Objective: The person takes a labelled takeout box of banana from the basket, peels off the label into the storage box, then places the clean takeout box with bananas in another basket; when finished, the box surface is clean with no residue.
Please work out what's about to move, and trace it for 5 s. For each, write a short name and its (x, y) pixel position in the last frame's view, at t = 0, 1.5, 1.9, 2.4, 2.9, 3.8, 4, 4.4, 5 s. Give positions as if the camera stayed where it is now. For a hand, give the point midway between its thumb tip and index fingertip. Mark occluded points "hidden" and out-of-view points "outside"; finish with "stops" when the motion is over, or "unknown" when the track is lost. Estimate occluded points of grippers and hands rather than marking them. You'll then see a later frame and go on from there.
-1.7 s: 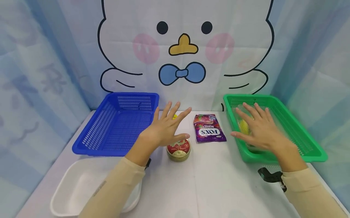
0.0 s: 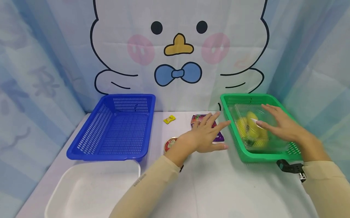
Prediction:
clear plastic box of bananas: (258, 128) (258, 128) (258, 128) (260, 128) (262, 128) (266, 123) (266, 122) (266, 119) (249, 119)
white banana sticker label: (258, 123) (258, 123) (258, 123) (262, 124) (262, 125) (269, 118) (269, 117) (272, 113) (256, 112)
left hand: (230, 133) (246, 142) (246, 145) (246, 145) (246, 146) (241, 144) (232, 138) (223, 124) (208, 99)
right hand: (260, 113) (274, 127) (277, 128) (278, 130) (280, 129) (288, 122) (289, 120) (293, 116) (278, 113)

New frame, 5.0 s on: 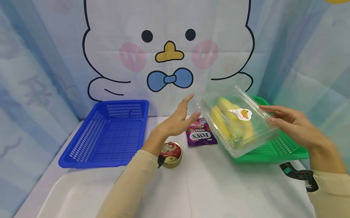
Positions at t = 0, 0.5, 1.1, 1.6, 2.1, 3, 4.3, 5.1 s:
clear plastic box of bananas: (236, 121) (216, 127) (203, 133) (195, 138) (184, 137) (179, 144) (184, 174) (183, 186)
white banana sticker label: (243, 114) (221, 119) (210, 124) (204, 128) (194, 127) (187, 133) (192, 165) (190, 175)
left hand: (198, 103) (188, 97) (180, 106) (176, 114) (163, 116) (155, 131) (160, 175) (158, 186)
right hand: (265, 115) (242, 115) (228, 116) (219, 116) (216, 118) (214, 143) (217, 167) (215, 175)

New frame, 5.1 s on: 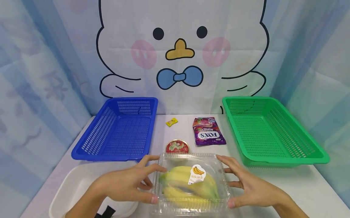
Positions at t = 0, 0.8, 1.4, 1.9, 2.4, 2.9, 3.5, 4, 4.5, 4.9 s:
white banana sticker label: (197, 174) (196, 174) (196, 174) (196, 174) (194, 173) (193, 175) (194, 143) (172, 135) (152, 133) (142, 133)
left hand: (165, 183) (165, 179) (165, 179) (165, 179) (165, 180) (165, 181) (165, 180) (159, 170) (139, 162) (120, 164)
right hand: (223, 176) (222, 177) (214, 170) (197, 177) (196, 180) (196, 178) (198, 150) (176, 141) (158, 138) (147, 139)

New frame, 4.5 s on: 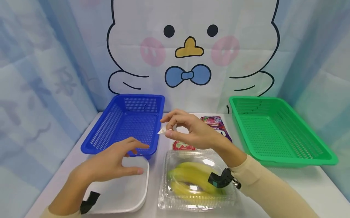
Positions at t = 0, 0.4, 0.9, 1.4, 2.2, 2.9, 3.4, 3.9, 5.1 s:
white banana sticker label: (164, 130) (153, 130) (132, 133) (115, 144) (97, 170) (97, 186) (99, 189) (105, 193) (107, 190)
left hand: (149, 159) (131, 159) (116, 163) (102, 165) (92, 171) stops
right hand: (169, 135) (158, 135) (138, 138) (120, 148) (100, 171) (100, 187) (104, 190) (112, 196) (118, 192)

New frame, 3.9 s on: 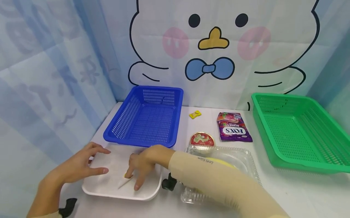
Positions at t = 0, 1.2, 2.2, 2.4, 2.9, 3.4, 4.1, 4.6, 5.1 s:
white banana sticker label: (126, 181) (128, 179) (134, 179) stops
left hand: (112, 161) (113, 161) (111, 154) (115, 152) (137, 146) (159, 142) (175, 151) (190, 162) (197, 169)
right hand: (132, 184) (138, 181) (192, 156) (205, 153) (226, 152) (242, 152) (250, 157) (252, 163) (253, 168)

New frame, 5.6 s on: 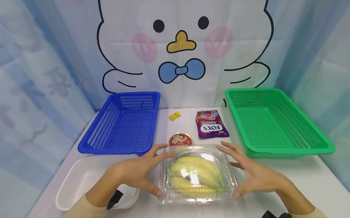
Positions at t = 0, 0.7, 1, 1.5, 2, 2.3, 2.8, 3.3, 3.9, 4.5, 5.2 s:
clear plastic box of bananas: (197, 174) (198, 173) (194, 172) (193, 157) (183, 140) (175, 129) (162, 116) (147, 111) (129, 112) (115, 119) (117, 126)
left hand: (172, 173) (172, 174) (169, 171) (164, 160) (155, 140) (147, 128) (136, 112) (123, 109) (107, 109) (100, 117) (104, 122)
right hand: (225, 167) (223, 168) (223, 166) (223, 153) (214, 137) (205, 128) (191, 115) (173, 109) (154, 107) (138, 116) (138, 121)

